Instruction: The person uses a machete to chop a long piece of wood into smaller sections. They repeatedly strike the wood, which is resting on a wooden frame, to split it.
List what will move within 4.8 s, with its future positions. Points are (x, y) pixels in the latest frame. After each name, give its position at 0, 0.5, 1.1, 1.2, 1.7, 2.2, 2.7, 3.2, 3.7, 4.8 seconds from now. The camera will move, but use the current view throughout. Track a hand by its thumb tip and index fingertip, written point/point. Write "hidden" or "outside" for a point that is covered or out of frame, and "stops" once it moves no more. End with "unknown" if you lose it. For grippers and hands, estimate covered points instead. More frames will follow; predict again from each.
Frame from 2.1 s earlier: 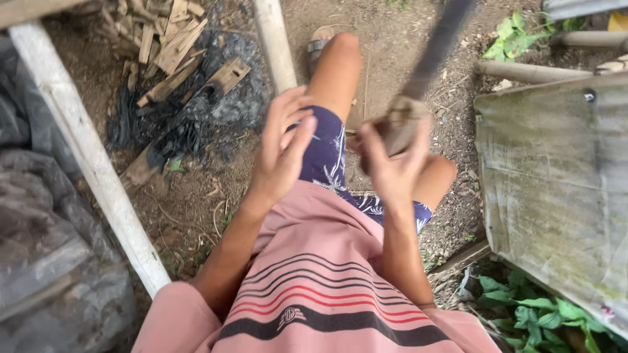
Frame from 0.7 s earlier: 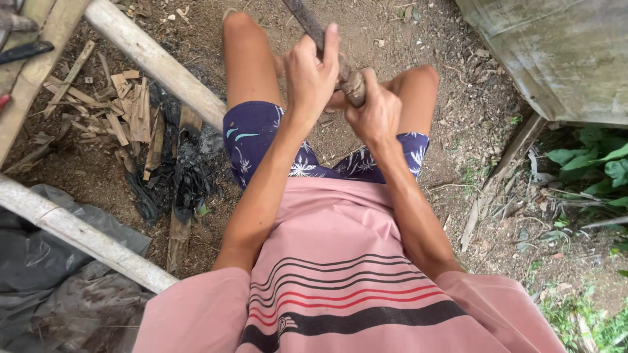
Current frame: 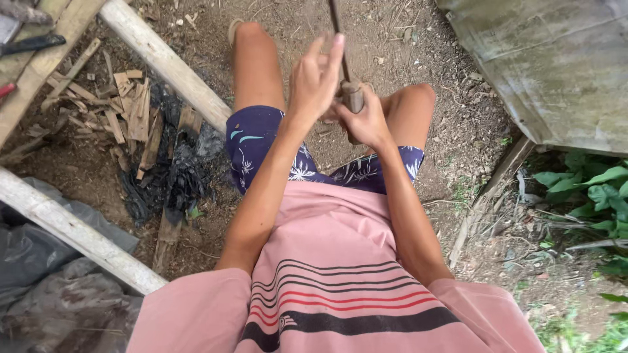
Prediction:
machete with wooden handle: (343, 61) (433, 4) outside outside outside outside outside outside outside outside
left hand: (333, 39)/(323, 35) (193, 77)/(194, 74) (218, 61)/(209, 54) (221, 60)/(212, 54) (242, 36)/(229, 43) outside outside outside outside outside
right hand: (336, 107)/(341, 94) (362, 44)/(370, 44) outside outside outside outside outside outside outside outside

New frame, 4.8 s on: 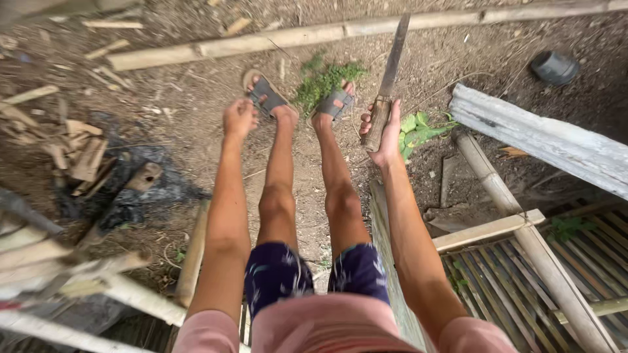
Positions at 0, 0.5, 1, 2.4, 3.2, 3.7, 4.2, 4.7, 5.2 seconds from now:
machete with wooden handle: (390, 76) (359, 60) (359, 70) outside outside outside outside outside outside
long split bamboo pole: (348, 29) (329, 30) (312, 30) hidden hidden hidden hidden hidden hidden
right hand: (397, 98)/(373, 106) (377, 71)/(351, 81) (368, 97)/(349, 109) outside outside outside outside outside/(617, 344) outside

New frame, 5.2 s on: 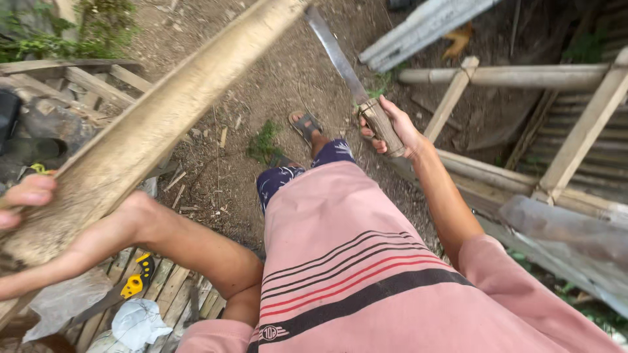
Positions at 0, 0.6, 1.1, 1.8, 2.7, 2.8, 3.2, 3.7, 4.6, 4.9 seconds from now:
machete with wooden handle: (348, 76) (380, 87) (358, 91) (338, 101) (327, 58) (336, 61) (342, 54) (387, 20) outside (418, 71)
long split bamboo pole: (186, 98) (187, 96) (226, 135) (232, 141) (215, 144) (214, 134) (222, 137) (229, 139) (236, 104) (234, 90)
left hand: (8, 287)/outside outside (76, 342)/outside (99, 343)/(48, 351) (83, 323)/(55, 266) (85, 320)/(58, 260) (102, 329)/(51, 273) (100, 326)/(55, 274) (131, 337)/(51, 314) (130, 336)/(12, 338)
right hand: (384, 97)/(365, 125) (400, 117)/(386, 143) (382, 112)/(356, 138) (365, 130)/(362, 176) (351, 113)/(362, 112) (356, 110)/(367, 115) (361, 90)/(377, 93) (396, 70)/(408, 72) (414, 61)/(413, 47) (424, 84)/(428, 105)

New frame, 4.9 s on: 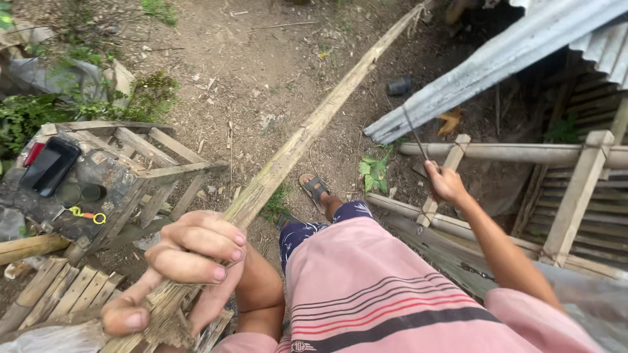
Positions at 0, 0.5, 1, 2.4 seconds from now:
machete with wooden handle: (419, 142) (532, 91) (388, 70) (344, 77)
long split bamboo pole: (299, 142) (301, 135) (286, 140) (279, 135)
left hand: (196, 336)/(115, 320) (177, 347)/(143, 270) (156, 322)/(132, 282) (119, 317)/(88, 279)
right hand: (425, 153)/(429, 170) (460, 133)/(440, 113) (404, 98)/(388, 114) (377, 110)/(385, 109)

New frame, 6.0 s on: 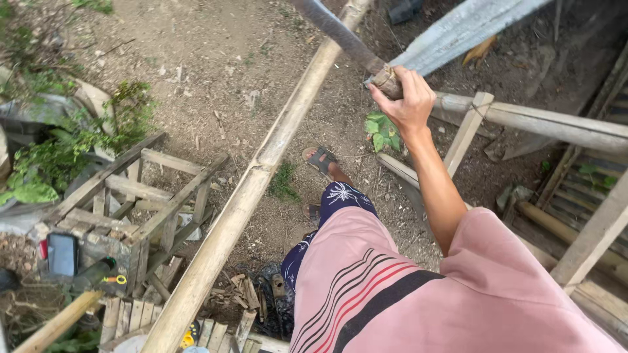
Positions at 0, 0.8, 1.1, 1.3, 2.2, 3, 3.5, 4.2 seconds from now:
machete with wooden handle: (351, 44) (204, 229) (203, 311) outside outside (243, 322) (254, 303) (220, 332)
long split bamboo pole: (263, 165) (267, 255) (270, 265) (267, 266) (260, 293) (253, 250) (254, 240) (252, 240)
left hand: outside outside outside outside outside (221, 318)/(230, 297) (228, 304)/(238, 296) outside
right hand: (373, 84)/(395, 70) (241, 221)/(227, 280) (230, 318)/(244, 345) outside outside (256, 322)/(264, 328) (285, 318)/(289, 308) (261, 330)/(266, 321)

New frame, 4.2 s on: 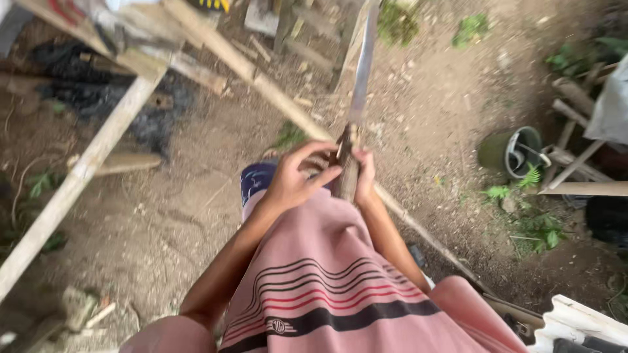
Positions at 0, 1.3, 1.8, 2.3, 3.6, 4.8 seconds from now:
machete with wooden handle: (358, 103) (110, 96) (38, 34) (40, 86) (90, 121) (448, 173)
left hand: (336, 172)/(335, 148) (78, 111)/(72, 101) (18, 85)/(6, 78) (67, 109)/(89, 104) (68, 172)/(86, 170) (425, 187)/(425, 185)
right hand: (358, 151)/(337, 149) (162, 115)/(139, 141) (101, 71)/(76, 97) (60, 128)/(29, 152) (90, 223)/(83, 201) (386, 217)/(412, 218)

